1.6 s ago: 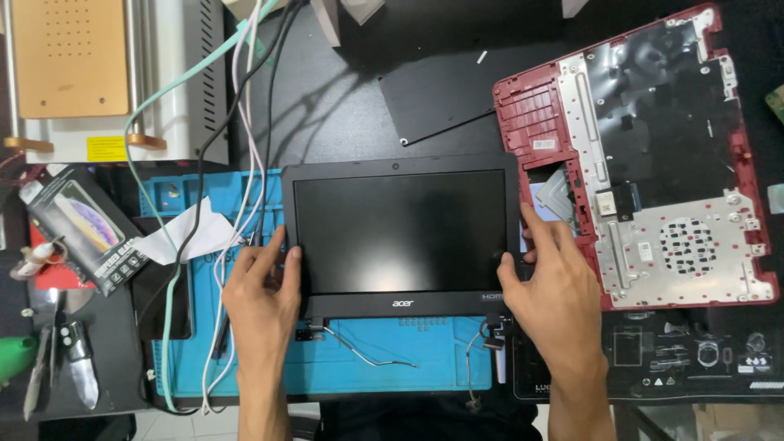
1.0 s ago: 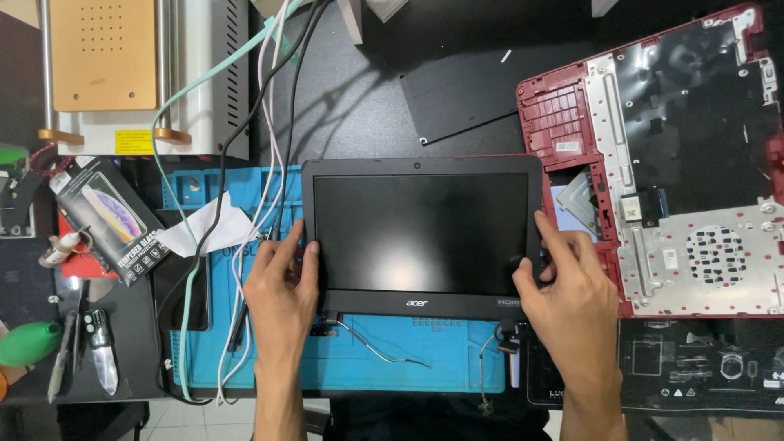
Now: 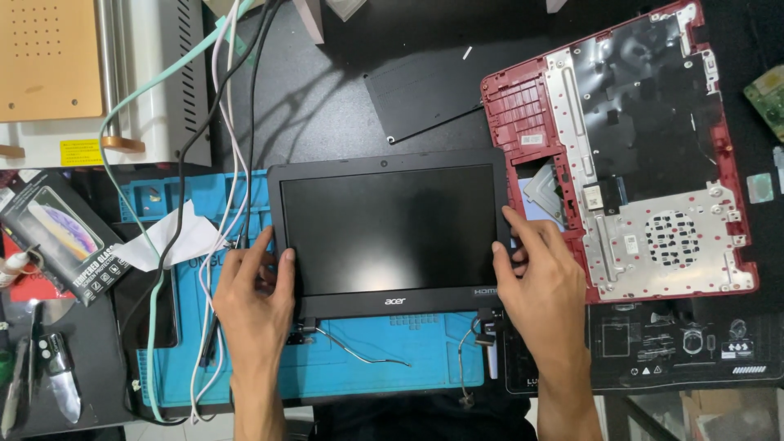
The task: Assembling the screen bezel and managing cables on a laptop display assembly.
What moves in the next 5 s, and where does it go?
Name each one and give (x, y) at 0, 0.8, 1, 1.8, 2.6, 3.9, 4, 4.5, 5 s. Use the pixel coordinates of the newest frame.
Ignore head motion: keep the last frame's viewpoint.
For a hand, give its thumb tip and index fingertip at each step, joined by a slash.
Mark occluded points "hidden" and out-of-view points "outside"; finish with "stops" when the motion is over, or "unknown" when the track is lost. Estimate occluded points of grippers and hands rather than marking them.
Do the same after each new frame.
left hand: (289, 254)/(270, 229) (286, 252)/(263, 229) (304, 259)/(265, 228) (293, 254)/(268, 224) (281, 250)/(267, 223) (267, 182)/(266, 163) (266, 182)/(265, 165) (252, 181)/(253, 163) (253, 180)/(257, 167)
right hand: (496, 249)/(506, 207) (501, 243)/(519, 201) (483, 254)/(515, 196) (497, 244)/(514, 205) (502, 232)/(511, 204) (493, 179)/(501, 138) (492, 181)/(500, 145) (498, 155)/(500, 150) (504, 139)/(481, 142)

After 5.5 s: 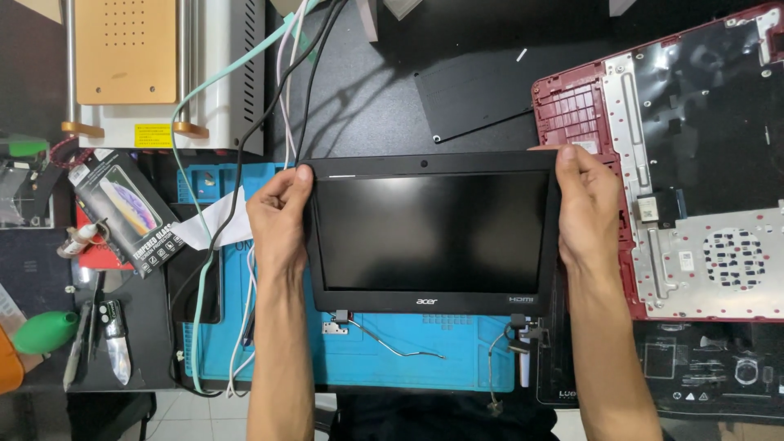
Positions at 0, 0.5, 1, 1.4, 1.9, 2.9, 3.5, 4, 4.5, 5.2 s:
left hand: (304, 171)/(313, 172) (303, 174)/(311, 160) (315, 175)/(312, 155) (333, 208)/(326, 186) (327, 195)/(324, 191) (315, 188)/(306, 189) (299, 149)/(308, 159) (306, 174)/(302, 173) (321, 180)/(303, 168) (329, 178)/(313, 162)
right hand: (566, 147)/(534, 152) (551, 154)/(535, 147) (524, 172)/(535, 140) (519, 180)/(537, 142) (514, 187)/(532, 143) (530, 170)/(533, 141) (533, 173)/(545, 125) (525, 184)/(535, 130) (541, 169)/(545, 134) (558, 161)/(559, 132)

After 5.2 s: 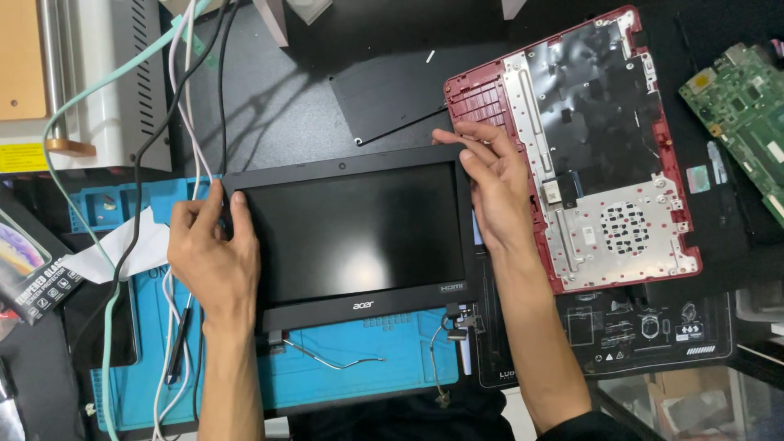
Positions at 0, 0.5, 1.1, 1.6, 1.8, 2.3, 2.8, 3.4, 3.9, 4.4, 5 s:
black Acer screen bezel: (353, 238) (353, 241) (353, 242) (347, 240) (346, 240) (345, 237) (352, 238) (360, 241) (345, 231) (296, 261) (295, 266)
left hand: (238, 196)/(218, 181) (236, 191)/(219, 177) (232, 203)/(211, 187) (225, 214)/(214, 201) (229, 215)/(214, 203) (220, 209)/(202, 194) (199, 196)/(212, 198) (178, 187)/(176, 181) (191, 185)/(199, 189) (148, 236)/(168, 257) (142, 239)/(163, 240)
right hand: (463, 154)/(460, 126) (476, 155)/(465, 123) (455, 158)/(461, 122) (445, 168)/(456, 124) (444, 171)/(457, 122) (452, 166)/(462, 121) (473, 152)/(470, 125) (482, 145)/(470, 133) (490, 143)/(472, 128) (461, 178)/(463, 127) (457, 176)/(468, 125)

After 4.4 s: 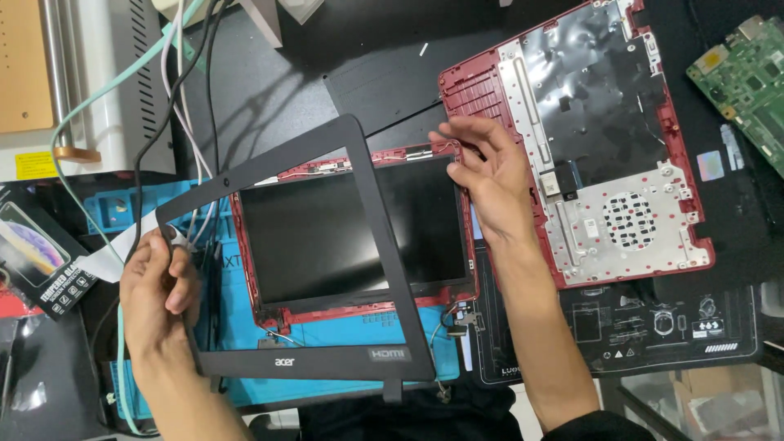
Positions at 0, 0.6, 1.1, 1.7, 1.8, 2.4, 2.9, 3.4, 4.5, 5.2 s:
black Acer screen bezel: (294, 260) (294, 265) (302, 264) (328, 262) (345, 267) (345, 246) (337, 249) (338, 245) (344, 248) (344, 251)
laptop display panel in red lid: (353, 236) (351, 239) (347, 240) (347, 247) (350, 247) (349, 245) (336, 248) (338, 245) (344, 248) (344, 251)
left hand: (151, 238)/(171, 257) (146, 241)/(167, 241) (155, 238)/(177, 235) (169, 234)/(188, 230) (186, 230)/(205, 228) (210, 213)/(225, 218) (203, 206)/(197, 211) (213, 205)/(203, 200) (214, 200)/(215, 197) (209, 193)/(219, 191)
right hand: (453, 175)/(452, 123) (448, 173)/(458, 122) (459, 168)/(453, 123) (441, 184)/(446, 125) (441, 188)/(443, 125) (451, 145)/(443, 131) (446, 152)/(443, 127) (447, 147)/(434, 129) (450, 153)/(434, 137) (449, 157)/(435, 146)

